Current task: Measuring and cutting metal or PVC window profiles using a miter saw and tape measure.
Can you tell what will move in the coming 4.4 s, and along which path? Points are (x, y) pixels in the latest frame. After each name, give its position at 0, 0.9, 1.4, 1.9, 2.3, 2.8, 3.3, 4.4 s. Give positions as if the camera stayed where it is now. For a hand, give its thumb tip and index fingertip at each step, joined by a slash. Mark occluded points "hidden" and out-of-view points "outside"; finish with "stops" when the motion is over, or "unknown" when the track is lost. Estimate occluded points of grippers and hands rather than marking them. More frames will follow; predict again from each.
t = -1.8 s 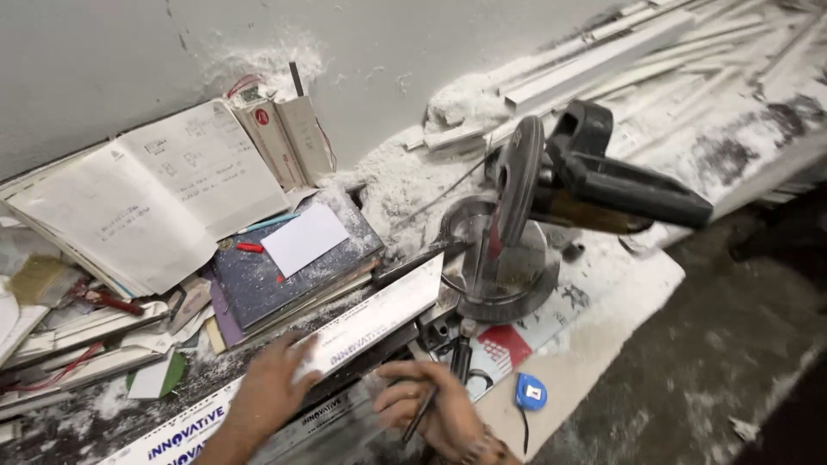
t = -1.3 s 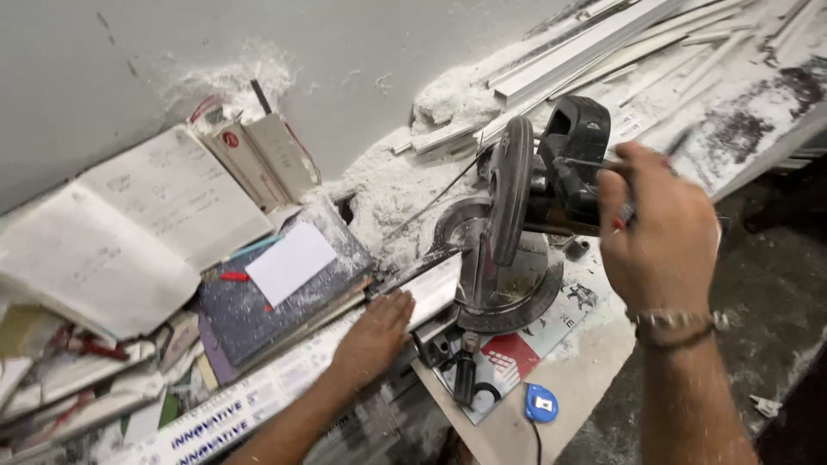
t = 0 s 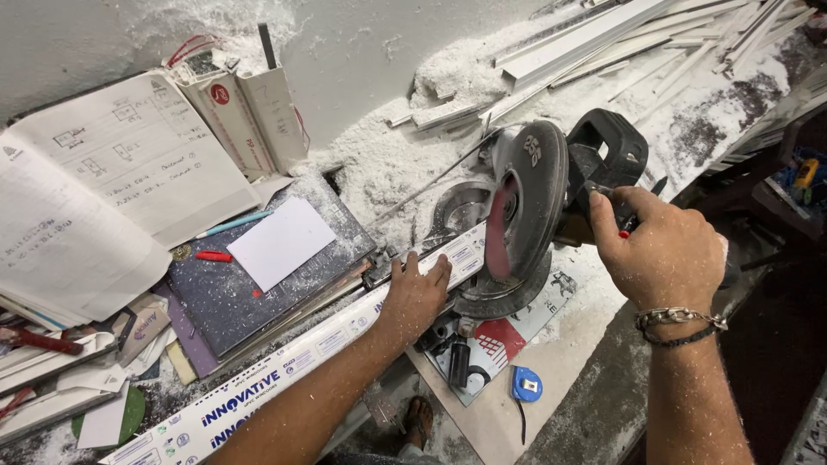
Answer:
black marker with red end: (645, 207) (642, 208) (641, 210) (643, 209) (643, 209) (645, 208) (645, 210) (637, 222)

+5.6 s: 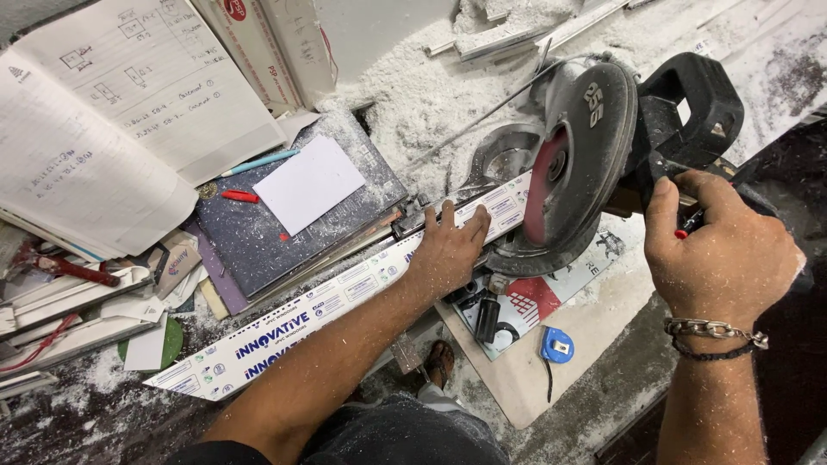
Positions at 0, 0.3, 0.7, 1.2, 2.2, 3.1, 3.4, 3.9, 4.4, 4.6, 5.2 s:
white PVC window profile with INNOVATIVE film: (349, 289) (349, 289) (347, 288) (348, 287) (349, 290) (230, 397) (162, 430) (149, 427) stops
miter saw with black handle: (616, 152) (615, 158) (607, 165) (598, 176) (593, 194) (564, 173) stops
blue and white tape measure: (557, 345) (557, 345) (557, 345) (557, 345) (557, 345) (562, 344) (556, 341) (448, 389) (319, 360) (335, 297) (351, 287)
black marker with red end: (704, 209) (698, 216) (669, 237) (657, 248) (623, 269) (597, 346) (602, 340) (493, 332) (312, 318) (344, 250) (384, 229)
left hand: (466, 255)/(483, 215) (465, 255)/(481, 214) (464, 256)/(482, 214) (465, 257)/(481, 215) (465, 254)/(481, 212) (296, 389)/(290, 310) (221, 418)/(218, 354) (403, 408)/(399, 382) (198, 414)/(210, 406) outside outside
right hand: (673, 190)/(689, 189) (666, 190)/(682, 193) (641, 211)/(661, 208) (624, 229)/(638, 228) (596, 251)/(614, 243) (560, 345)/(586, 328) (546, 336)/(581, 327) (433, 399)/(438, 368) (302, 383)/(309, 345) (335, 296)/(346, 277) (373, 273)/(388, 261)

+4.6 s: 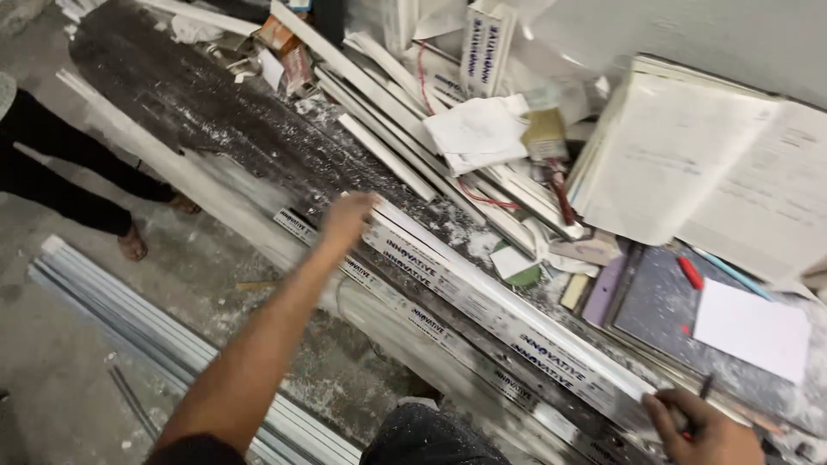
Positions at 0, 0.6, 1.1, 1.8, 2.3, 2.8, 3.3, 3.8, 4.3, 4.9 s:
white PVC window profile with INNOVATIVE film: (491, 310) (491, 310) (472, 300) (453, 283) (450, 282) (450, 283) (467, 288) (450, 283) (516, 340) (573, 382)
blue and white tape measure: (675, 416) (677, 419) (678, 422) outside outside outside outside hidden hidden outside
black marker with red end: (703, 394) (713, 411) (704, 408) (742, 455) (742, 451) (743, 453) outside outside outside (607, 421)
left hand: (373, 198)/(376, 201) (346, 198)/(342, 206) (447, 295)/(452, 277) (406, 265)/(417, 244) (404, 263)/(416, 245) (405, 264)/(418, 248) (478, 336)/(486, 318) (425, 294)/(451, 255) (480, 345)/(499, 311) (526, 376)/(560, 341)
right hand: (647, 404)/(661, 402) (656, 417)/(668, 424) (646, 407)/(656, 409) (683, 450)/(692, 455) (682, 447)/(689, 452) (682, 448)/(689, 455) outside/(667, 457) unknown

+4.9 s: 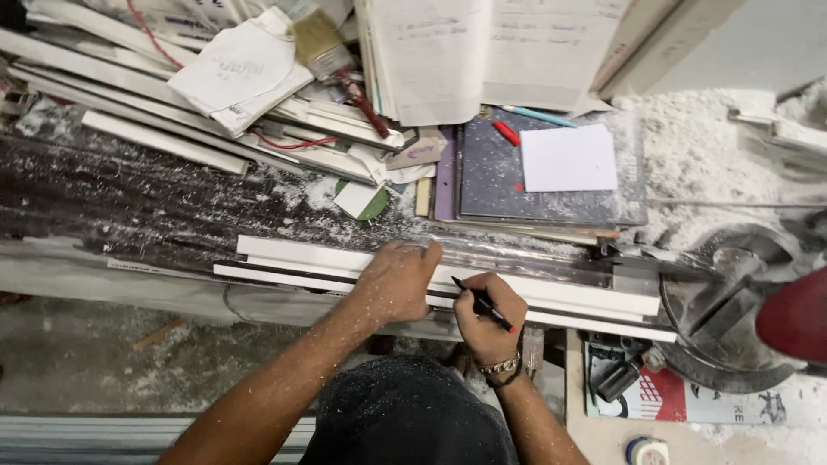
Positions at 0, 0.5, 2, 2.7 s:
white PVC window profile with INNOVATIVE film: (446, 287) (441, 286) (383, 281) (450, 292)
black marker with red end: (483, 305) (474, 305) hidden (501, 311)
left hand: (411, 300)/(429, 253) (414, 297)/(427, 260) (421, 314)/(430, 262) (414, 307)/(423, 257)
right hand: (467, 289)/(466, 284) (457, 289)/(459, 286) (435, 322)/(436, 314) (487, 299)/(488, 294)

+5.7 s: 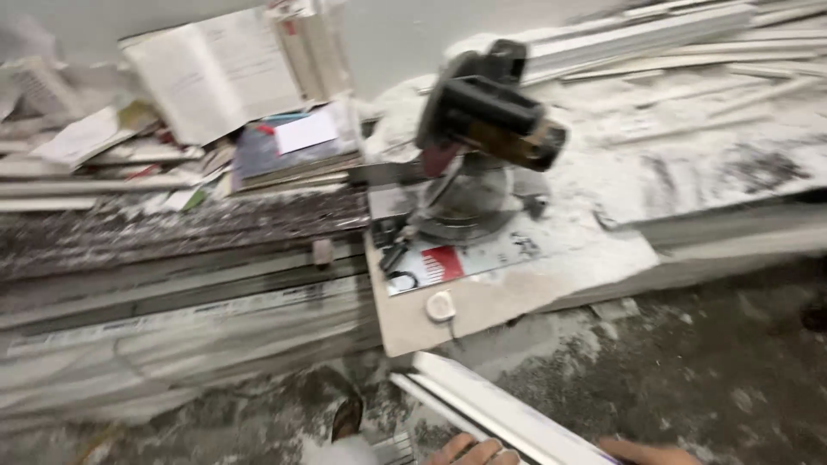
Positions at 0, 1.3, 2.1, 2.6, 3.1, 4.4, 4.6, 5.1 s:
white PVC window profile with INNOVATIVE film: (543, 433) (269, 197) (290, 193) (284, 193) (291, 191) stops
miter saw with black handle: (485, 116) (490, 115) (497, 128) (495, 123) (491, 128) (492, 133) (495, 138) (493, 132)
black marker with red end: hidden (472, 77) (483, 71) (479, 66) (462, 102) (475, 96) (479, 110) (474, 100)
left hand: outside/(497, 464) (298, 224)/(312, 191) (374, 192)/(388, 173) (382, 186)/(394, 169) stops

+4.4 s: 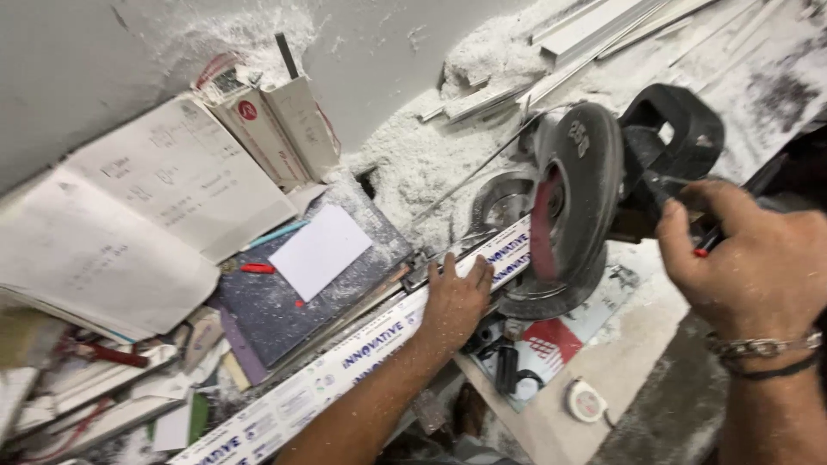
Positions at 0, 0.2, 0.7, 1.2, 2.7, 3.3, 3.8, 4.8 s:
black marker with red end: (730, 213) (722, 225) (725, 219) (724, 226) (727, 224) (722, 231) (721, 234) (715, 240)
right hand: (675, 204)/(698, 197) (671, 207)/(689, 203) (676, 203)/(698, 194) (676, 202)/(700, 196) (680, 206)/(700, 202) (676, 206)/(695, 204) (675, 208)/(694, 205) (673, 215)/(689, 214)

